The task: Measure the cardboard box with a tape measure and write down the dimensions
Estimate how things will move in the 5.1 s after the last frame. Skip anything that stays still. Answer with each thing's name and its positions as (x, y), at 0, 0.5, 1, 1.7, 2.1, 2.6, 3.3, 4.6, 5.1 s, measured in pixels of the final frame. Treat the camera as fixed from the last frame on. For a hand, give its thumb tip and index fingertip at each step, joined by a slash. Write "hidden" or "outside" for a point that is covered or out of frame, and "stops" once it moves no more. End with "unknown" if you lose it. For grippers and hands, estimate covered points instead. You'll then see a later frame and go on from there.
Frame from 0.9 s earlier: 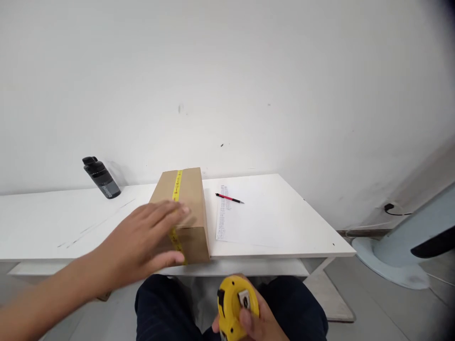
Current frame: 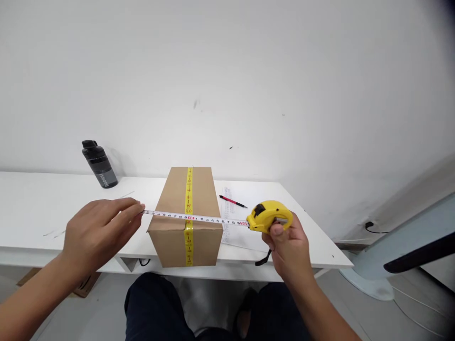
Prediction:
cardboard box with yellow tape: (187, 216) (187, 216) (187, 216) (187, 216) (187, 216) (187, 216) (187, 216) (192, 221) (215, 225)
yellow tape measure: (269, 217) (249, 215) (240, 213) (243, 215) (243, 215) (245, 223) (267, 256) (263, 233) (240, 266)
left hand: (135, 213)/(141, 211) (136, 225)/(153, 221) (137, 230)/(155, 222) (135, 230)/(157, 217) (146, 234)/(154, 219) (141, 250)/(157, 247) (257, 282)/(247, 251) (133, 233)/(148, 220) (202, 261)/(206, 252)
right hand: (272, 222)/(267, 212) (247, 220)/(250, 200) (237, 219)/(239, 199) (241, 220)/(243, 199) (240, 221)/(240, 201) (245, 230)/(244, 207) (273, 254)/(265, 232) (262, 240)/(255, 230) (238, 287)/(234, 256)

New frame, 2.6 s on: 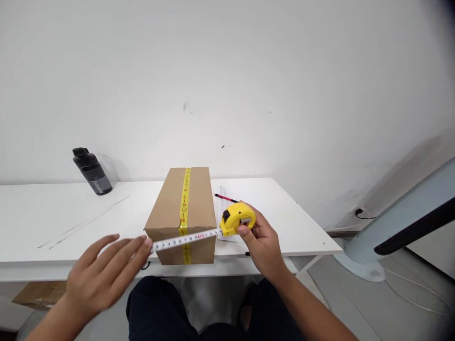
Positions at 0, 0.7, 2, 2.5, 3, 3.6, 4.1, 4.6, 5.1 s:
cardboard box with yellow tape: (183, 215) (183, 215) (187, 220) (208, 222) (211, 215) stops
yellow tape measure: (237, 219) (261, 248) (255, 227) (233, 260) (230, 260) (232, 261) (279, 194) (270, 187) (272, 193)
left hand: (138, 253)/(154, 249) (251, 273)/(240, 245) (129, 237)/(144, 224) (198, 258)/(201, 249) (207, 280)/(210, 277) (187, 279)/(196, 271) (150, 237)/(158, 231) (166, 246)/(165, 226) (171, 252)/(168, 229)
right hand: (237, 225)/(236, 204) (265, 246)/(258, 226) (254, 233)/(248, 224) (232, 278)/(228, 251) (232, 271)/(221, 247) (236, 277)/(225, 246) (284, 194)/(281, 189) (278, 188)/(273, 177) (277, 193)/(275, 182)

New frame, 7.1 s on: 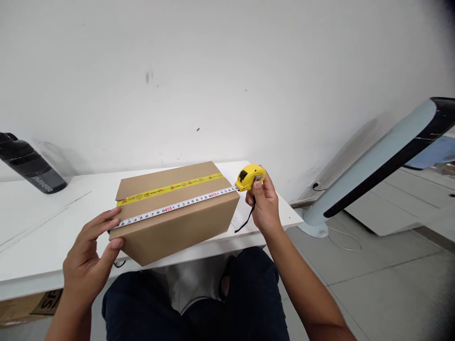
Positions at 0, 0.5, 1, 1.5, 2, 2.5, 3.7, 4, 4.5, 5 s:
cardboard box with yellow tape: (173, 210) (173, 210) (173, 210) (173, 210) (173, 210) (180, 215) (179, 209) (179, 208) (183, 206) (183, 206)
yellow tape measure: (250, 177) (250, 178) (254, 188) (235, 252) (223, 273) (244, 272) (251, 217) (245, 216) (219, 252) (244, 180)
left hand: (121, 236)/(117, 221) (121, 236)/(117, 222) (125, 245)/(125, 241) (218, 269)/(222, 272) (179, 282)/(174, 269) (107, 289)/(114, 265) unknown
right hand: (256, 180)/(257, 165) (256, 181)/(255, 166) (261, 190)/(260, 176) (240, 256)/(236, 239) (234, 266)/(230, 232) (250, 264)/(228, 225) (264, 216)/(249, 219) (256, 217)/(245, 216) (230, 257)/(226, 234) (257, 173)/(254, 171)

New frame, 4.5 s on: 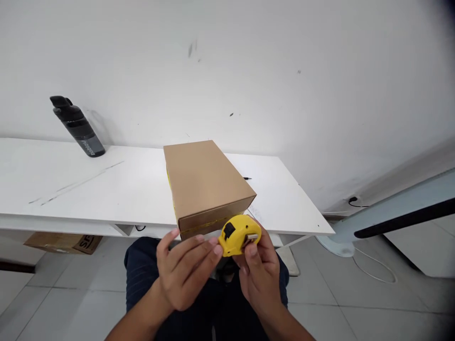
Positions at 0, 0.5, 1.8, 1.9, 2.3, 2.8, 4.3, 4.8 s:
yellow tape measure: (240, 235) (283, 169) (253, 174) (253, 174) (254, 175) (256, 175) (254, 229) (234, 219)
left hand: (203, 250)/(216, 249) (168, 221)/(178, 224) (180, 223)/(179, 219) (180, 224)/(179, 220) (180, 223)/(179, 220) (178, 222)/(177, 221) (229, 247)/(207, 222) (190, 219)/(179, 204)
right hand: (252, 242)/(248, 220) (296, 166)/(290, 163) (269, 176)/(270, 166) (269, 176)/(270, 166) (270, 177)/(270, 167) (269, 174)/(267, 165) (266, 235)/(267, 218) (245, 210)/(239, 205)

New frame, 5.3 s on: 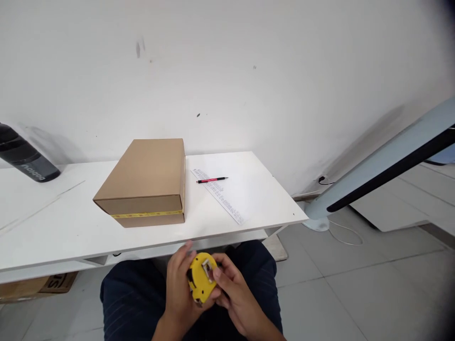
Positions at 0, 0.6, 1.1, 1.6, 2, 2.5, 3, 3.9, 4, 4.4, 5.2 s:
yellow tape measure: (203, 277) (231, 272) (215, 227) (220, 226) (222, 229) stops
red and black pen: (213, 180) (213, 180) (213, 180) (214, 179) (219, 154) (219, 174) (220, 179) (223, 183) (223, 183) (225, 184) (228, 185)
white paper with handwriting: (231, 190) (231, 190) (231, 194) (228, 203) (231, 201) stops
left hand: (215, 285)/(196, 254) (231, 288)/(229, 257) (220, 236)/(213, 212) (222, 242)/(226, 213) (224, 246)/(227, 216) stops
right hand: (214, 267)/(209, 266) (250, 277)/(238, 270) (234, 228)/(230, 217) (224, 185)/(224, 182) (220, 176)/(224, 178) (212, 192)/(218, 194) (215, 194)/(213, 197) (214, 195)/(216, 203) stops

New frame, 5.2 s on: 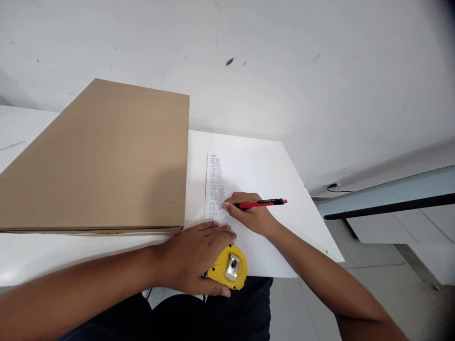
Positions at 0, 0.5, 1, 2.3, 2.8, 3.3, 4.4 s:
yellow tape measure: (229, 267) (229, 268) (230, 269) hidden hidden outside (207, 189)
red and black pen: (255, 204) (256, 207) (256, 204) (238, 195) (313, 292) stops
right hand: (225, 204)/(228, 215) (226, 205)/(230, 218) (226, 205)/(231, 217) (253, 185)/(251, 158) unknown

